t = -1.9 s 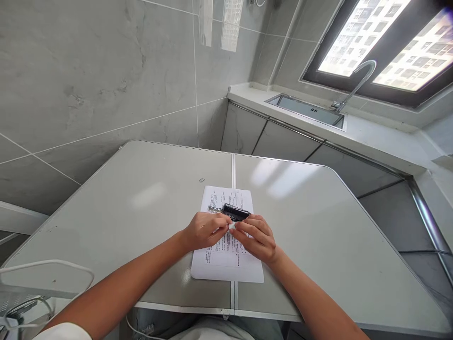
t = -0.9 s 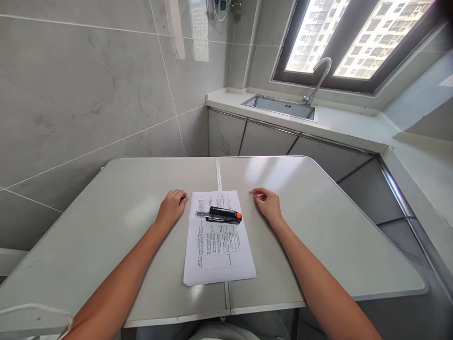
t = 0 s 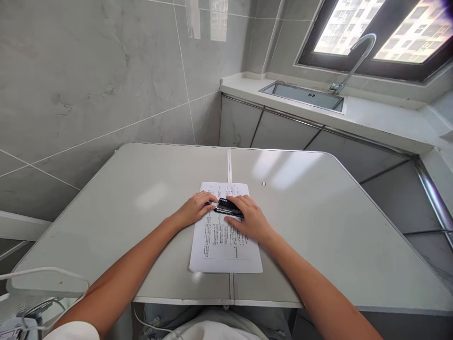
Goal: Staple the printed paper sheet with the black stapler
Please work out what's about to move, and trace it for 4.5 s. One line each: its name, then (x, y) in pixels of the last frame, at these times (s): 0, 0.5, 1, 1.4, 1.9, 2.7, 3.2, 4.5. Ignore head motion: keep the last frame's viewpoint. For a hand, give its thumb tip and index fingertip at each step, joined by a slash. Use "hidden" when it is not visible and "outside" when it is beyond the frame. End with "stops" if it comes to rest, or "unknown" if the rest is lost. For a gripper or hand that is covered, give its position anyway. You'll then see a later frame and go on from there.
black stapler with orange end: (229, 208) (230, 207) (234, 208) (236, 212) (242, 210) (268, 206) (266, 219) (254, 200)
printed white paper sheet: (225, 228) (225, 228) (225, 228) (225, 228) (225, 228) (226, 225) (221, 225) (222, 246)
left hand: (214, 205)/(217, 204) (215, 205)/(216, 205) (213, 208)/(218, 206) (212, 210)/(214, 211) (222, 210)/(226, 208) (226, 217)/(228, 200) (221, 210)/(223, 197) (240, 237)/(247, 219)
right hand: (229, 216)/(227, 200) (231, 212)/(229, 203) (233, 212)/(232, 204) (234, 218)/(234, 209) (239, 213)/(239, 204) (263, 209)/(259, 204) (264, 218)/(259, 214) (251, 201)/(245, 190)

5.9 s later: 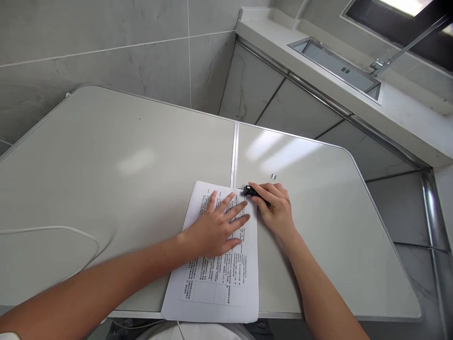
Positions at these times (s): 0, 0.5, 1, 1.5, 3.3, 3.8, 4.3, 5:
black stapler with orange end: (255, 194) (254, 194) (254, 193) (267, 188) (271, 235) (271, 235) (271, 235) (264, 239)
printed white paper sheet: (217, 248) (218, 249) (217, 249) (215, 244) (271, 238) (271, 238) (271, 238) (264, 243)
left hand: (241, 241)/(251, 218) (242, 241)/(251, 218) (240, 240)/(252, 217) (238, 232)/(248, 212) (123, 133)/(116, 155) (134, 135)/(124, 155) (139, 136)/(127, 156) (146, 138)/(132, 157)
right hand: (256, 195)/(249, 185) (254, 195)/(247, 185) (252, 195)/(245, 187) (271, 192)/(270, 185) (305, 186)/(305, 200) (296, 186)/(299, 198) (296, 185)/(298, 198) (244, 213)/(233, 197)

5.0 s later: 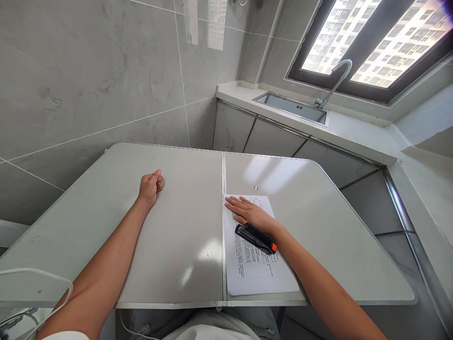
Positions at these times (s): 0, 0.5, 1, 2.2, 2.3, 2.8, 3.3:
black stapler with orange end: (256, 239) (196, 240) (190, 241) stops
printed white paper sheet: (257, 243) (194, 246) (189, 245) stops
right hand: (236, 216)/(225, 205) (179, 220)/(172, 207) (255, 191)/(250, 190) (240, 190)/(247, 194) (250, 191)/(257, 197) (246, 193)/(254, 199) (246, 194)/(253, 199)

